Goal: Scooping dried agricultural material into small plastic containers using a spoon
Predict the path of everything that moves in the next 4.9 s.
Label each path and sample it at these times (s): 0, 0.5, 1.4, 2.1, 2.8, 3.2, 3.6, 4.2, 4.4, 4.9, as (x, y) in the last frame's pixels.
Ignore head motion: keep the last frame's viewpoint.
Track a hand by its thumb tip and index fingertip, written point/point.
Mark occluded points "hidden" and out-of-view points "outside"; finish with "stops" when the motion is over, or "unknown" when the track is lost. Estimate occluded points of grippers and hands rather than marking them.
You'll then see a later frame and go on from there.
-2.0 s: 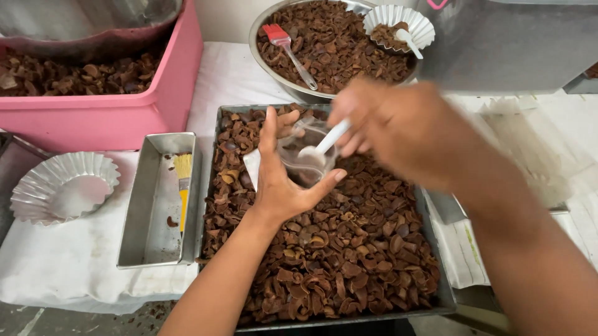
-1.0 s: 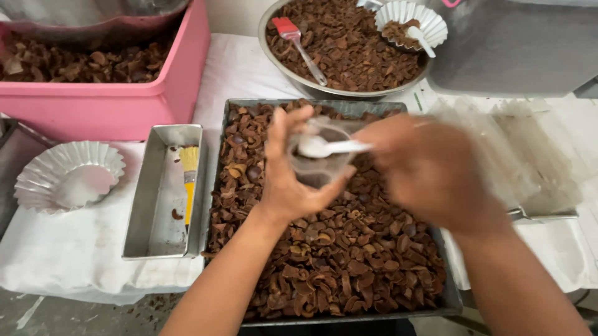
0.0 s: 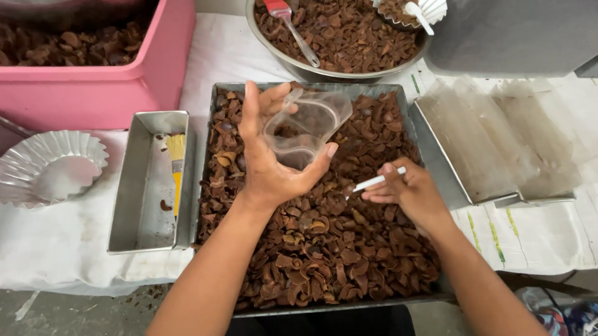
clear plastic zip pouch: (304, 129) (292, 124) (304, 129) (305, 123) stops
white plastic spoon: (371, 182) (358, 178) (412, 65) (383, 166) (359, 167) (422, 66) (425, 42) (378, 155) (362, 165) (363, 162)
left hand: (332, 145)/(251, 87) (322, 138)/(233, 81) (340, 152)/(252, 80) (334, 144)/(257, 77) (327, 140)/(246, 77) (335, 150)/(254, 80) (337, 150)/(255, 77) stops
right hand: (383, 167)/(380, 177) (383, 162)/(378, 169) (472, 15)/(458, 30) (404, 149)/(394, 160) (392, 140)/(383, 152) (494, 10)/(466, 43) outside/(457, 15) (398, 136)/(385, 149) (376, 147)/(364, 158) (391, 140)/(378, 151)

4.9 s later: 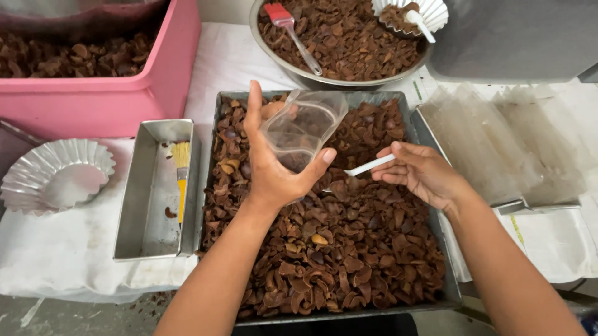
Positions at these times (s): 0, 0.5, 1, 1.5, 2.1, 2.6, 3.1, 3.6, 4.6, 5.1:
white plastic spoon: (364, 168) (420, 105) (355, 113) (454, 134) (367, 196) (366, 192) (397, 161) (411, 71) (406, 170) (364, 199)
left hand: (329, 149)/(252, 86) (337, 157)/(261, 89) (339, 156)/(261, 89) (332, 151)/(251, 90) (331, 154)/(254, 90) (330, 153)/(252, 91) (332, 156)/(253, 90) (343, 165)/(260, 88) (334, 152)/(251, 92) (334, 155)/(254, 93)
right hand: (392, 146)/(379, 157) (476, 68)/(449, 87) (375, 96)/(370, 109) (538, 98)/(491, 121) (385, 171)/(370, 190) (388, 167)/(374, 184) (435, 130)/(413, 148) outside/(439, 44) (438, 137)/(421, 155) (384, 175)/(373, 191)

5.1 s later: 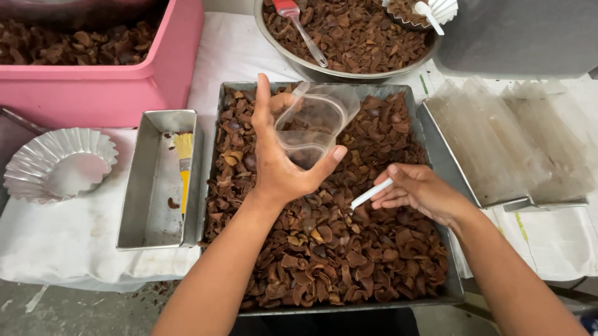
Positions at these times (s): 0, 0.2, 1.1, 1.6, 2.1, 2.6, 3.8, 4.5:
clear plastic zip pouch: (313, 123) (313, 123) (318, 127) (330, 128) (326, 126) (326, 126) (321, 127) (317, 122)
white plastic spoon: (368, 194) (367, 193) (406, 65) (489, 123) (454, 212) (415, 202) (430, 128) (439, 135)
left hand: (341, 147)/(261, 82) (340, 147)/(259, 81) (351, 158)/(268, 79) (355, 160)/(283, 83) (351, 154)/(274, 83) (349, 154)/(274, 85) (344, 157)/(263, 81) (342, 149)/(260, 79)
right hand: (389, 170)/(377, 186) (389, 167)/(378, 182) outside/(441, 34) (586, 60)/(524, 91) (476, 172)/(463, 195) (439, 175)/(422, 194) (492, 89)/(461, 114) (499, 106)/(476, 124)

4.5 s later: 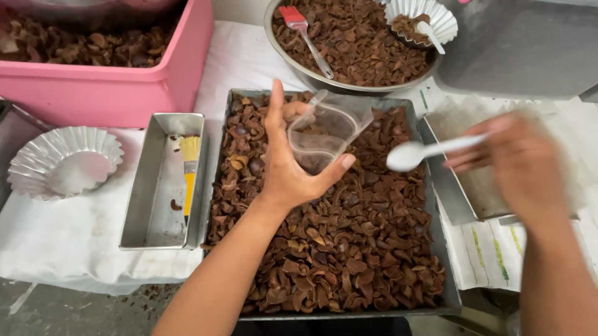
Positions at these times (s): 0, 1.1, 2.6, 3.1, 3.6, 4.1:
white plastic spoon: (439, 148) (372, 183) (377, 175) (367, 174) (432, 110) (421, 81)
right hand: (497, 124)/(475, 139) (405, 157)/(392, 171) (399, 154)/(385, 169) (397, 153)/(381, 166) (490, 77)/(458, 99) (524, 20)/(475, 48)

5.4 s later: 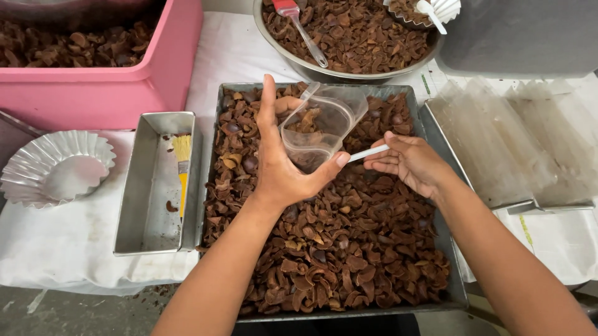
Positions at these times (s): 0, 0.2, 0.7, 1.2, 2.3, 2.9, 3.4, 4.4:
clear plastic zip pouch: (320, 125) (318, 126) (322, 130) (319, 132) (304, 131) (300, 122) (297, 125) (312, 126)
white plastic spoon: (362, 155) (365, 152) (440, 75) (380, 97) (453, 89) (373, 161) (362, 160) (431, 47)
left hand: (343, 155)/(265, 82) (343, 155)/(264, 84) (348, 162)/(267, 85) (348, 161)/(267, 83) (336, 150)/(245, 87) (324, 138)/(236, 77) (322, 140)/(233, 81) (339, 149)/(247, 78)
right hand: (384, 133)/(371, 150) (395, 129)/(381, 144) (498, 24)/(470, 59) (437, 55)/(420, 75) (591, 57)/(506, 71) (398, 137)/(387, 154) (395, 137)/(381, 151) outside/(514, 11)

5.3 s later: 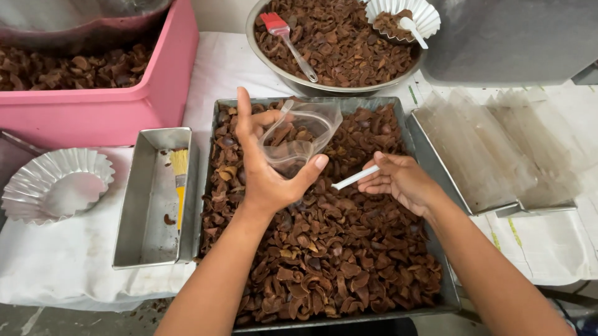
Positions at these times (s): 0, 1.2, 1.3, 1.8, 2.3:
white plastic spoon: (353, 178) (365, 99) (336, 121) (351, 121) (390, 173)
left hand: (321, 156)/(240, 95) (332, 161)/(247, 94) (331, 160)/(247, 94) (329, 160)/(246, 97) (299, 149)/(259, 106)
right hand: (375, 154)/(364, 171) (401, 75)/(393, 81) (383, 101)/(378, 100) (410, 97)/(390, 100) (465, 166)/(435, 166)

